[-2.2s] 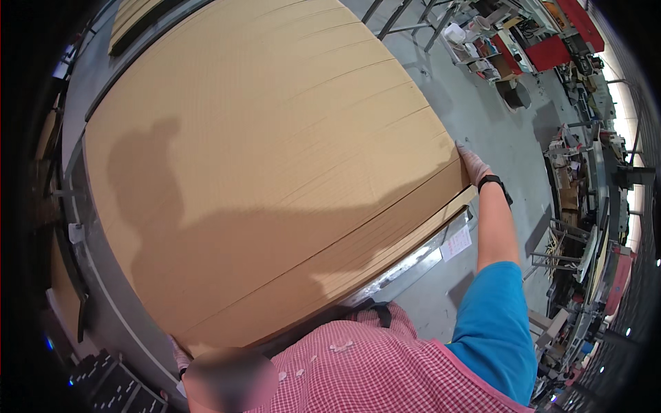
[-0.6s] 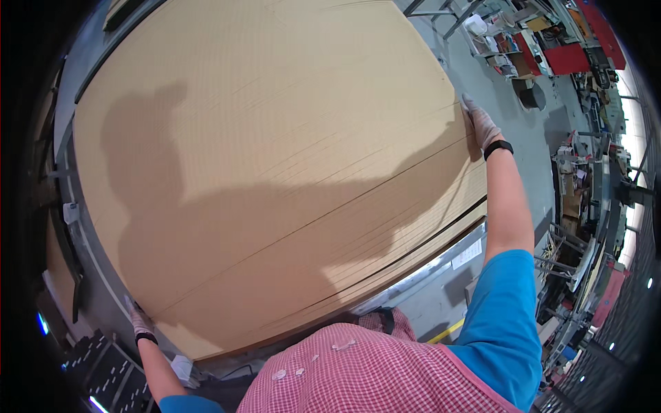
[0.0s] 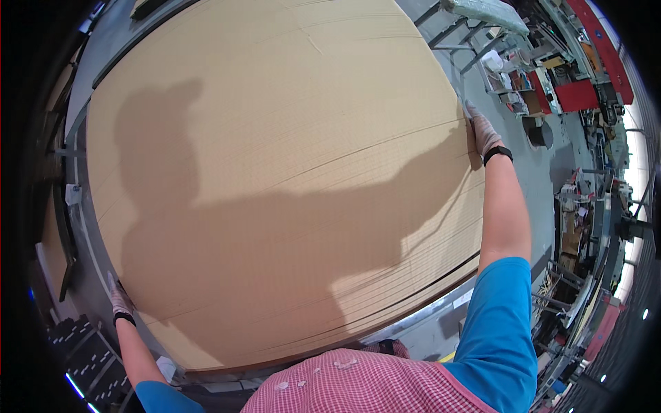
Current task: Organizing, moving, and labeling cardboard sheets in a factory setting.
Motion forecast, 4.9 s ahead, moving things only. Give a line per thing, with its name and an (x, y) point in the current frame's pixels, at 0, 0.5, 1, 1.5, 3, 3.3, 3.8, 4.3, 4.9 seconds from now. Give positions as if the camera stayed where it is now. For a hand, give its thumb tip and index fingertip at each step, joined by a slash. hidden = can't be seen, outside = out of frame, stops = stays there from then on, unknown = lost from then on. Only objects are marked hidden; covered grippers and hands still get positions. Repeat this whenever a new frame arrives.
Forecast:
batch of tan cardboard strips: (284, 176) (282, 161) (269, 156) (302, 142) stops
stack of red-printed paper labels: hidden hidden hidden hidden (509, 298) (518, 261) (515, 255) (512, 213) (495, 162)
red-printed paper label: hidden hidden hidden hidden hidden hidden (448, 226) (463, 240) (463, 240)
left hand: (110, 272)/(128, 269) (98, 247)/(115, 243) (89, 226)/(107, 223) (77, 260)/(76, 256) (508, 302)/(496, 288) (528, 270)/(506, 256) (515, 262)/(503, 257) (513, 216)/(498, 215) (497, 170)/(483, 172)
right hand: (472, 103)/(459, 115) (466, 73)/(453, 89) (443, 41)/(431, 57) (488, 83)/(481, 88) (523, 302)/(519, 272) (519, 249)/(513, 244) (442, 234)/(428, 219) (450, 199)/(448, 194) (440, 177)/(431, 167)

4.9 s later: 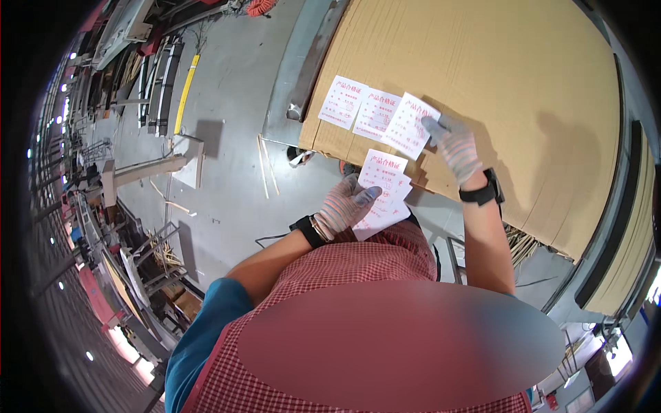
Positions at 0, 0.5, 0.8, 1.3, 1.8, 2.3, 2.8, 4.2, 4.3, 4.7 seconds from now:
stack of red-printed paper labels: (382, 196) (414, 211) (429, 207) (444, 218) (477, 215) (508, 235) (523, 241) (549, 260) (545, 260) (561, 253)
red-printed paper label: hidden (443, 152) (458, 149) stops
red-printed paper label: hidden hidden hidden hidden (506, 170) (520, 178) stops
red-printed paper label: hidden hidden hidden hidden hidden (531, 184) (544, 193) stops
red-printed paper label: hidden hidden hidden hidden hidden hidden (542, 192) (553, 201) stops
red-printed paper label: hidden hidden hidden hidden hidden hidden hidden (573, 232) (580, 230) (588, 231)
left hand: (378, 188)/(379, 180) (411, 206)/(409, 199) (433, 196)/(430, 192) (444, 217)/(444, 207) (483, 206)/(481, 197) (514, 230)/(506, 221) (525, 237)/(519, 226) (556, 245)/(549, 242) (550, 253)/(544, 247) (568, 242)/(559, 241)
right hand: (420, 119)/(425, 129) (460, 140)/(457, 141) (474, 158)/(481, 156) (507, 152)/(514, 153) (519, 167)/(523, 166) (541, 172)/(543, 168) (556, 187)/(556, 184) (577, 228)/(571, 228) (586, 223)/(582, 223) (572, 244)/(568, 242)

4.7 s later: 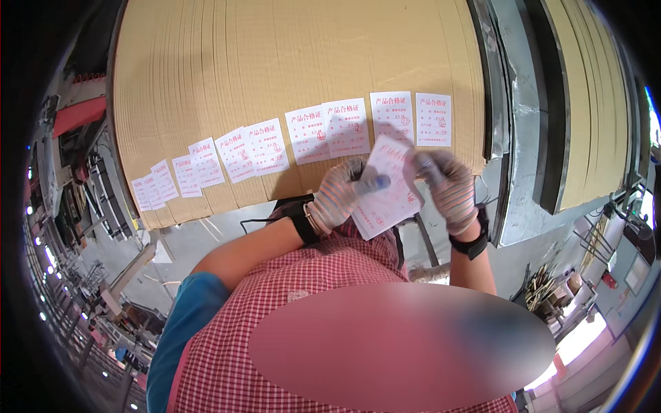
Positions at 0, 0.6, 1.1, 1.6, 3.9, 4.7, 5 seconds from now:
stack of red-printed paper labels: (386, 190) (114, 180) (135, 180) (145, 166) hidden hidden hidden
metal trestle with plastic-wrapped top: hidden hidden hidden hidden (173, 350) (190, 364) (208, 370)
left hand: (381, 171)/(382, 173) (104, 181)/(109, 175) (126, 175)/(132, 172) (139, 172)/(140, 168) (195, 358)/(196, 354) (209, 371)/(205, 365) (222, 375)/(224, 367)
right hand: (419, 160)/(418, 160) (515, 79)/(507, 77) (511, 68)/(517, 70) (411, 143)/(417, 132) (158, 317)/(160, 315) (165, 350)/(169, 348) (197, 368)/(198, 364)

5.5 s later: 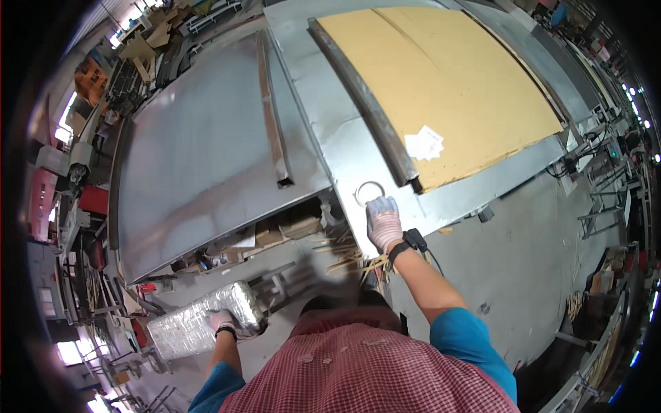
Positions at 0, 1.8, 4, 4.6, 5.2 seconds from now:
metal trestle with plastic-wrapped top: (205, 321) (263, 289) stops
roll of tape: (370, 194) (432, 129) stops
long square steel tube: (272, 108) (524, 41) (528, 72) (498, 86) hidden
left hand: (219, 311)/(209, 311) (551, 85)/(543, 76) (541, 105)/(539, 99) (537, 111)/(533, 99) (475, 172)/(461, 180)
right hand: (370, 217)/(370, 206) (557, 59)/(553, 62) (539, 69)/(533, 70) (518, 75)/(511, 72) (513, 68)/(508, 67)

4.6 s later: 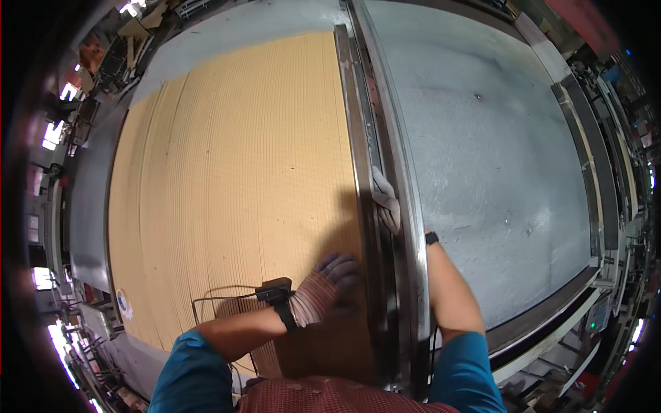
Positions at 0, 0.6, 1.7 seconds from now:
long square steel tube: (366, 186) hidden (128, 202)
batch of tan cardboard strips: (238, 196) (238, 196) (108, 216)
left hand: (348, 305)/(359, 276) (155, 345)/(147, 342) (148, 333)/(151, 332)
right hand: (378, 194)/(374, 175) (356, 179)/(368, 164) (117, 195)/(123, 184)

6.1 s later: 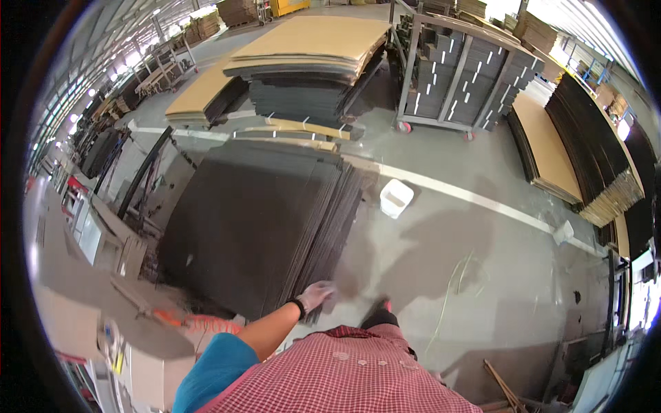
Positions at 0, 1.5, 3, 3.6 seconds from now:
bunch of large tan cardboard sheets: (315, 39) (354, 25) (344, 37) (349, 25)
left hand: (326, 291)/(328, 292) (337, 42)/(338, 44) (345, 58)/(343, 66) (337, 59)/(339, 63)
right hand: (418, 371)/(418, 369) (380, 42)/(376, 44) (375, 43)/(380, 41) (358, 38)/(359, 40)

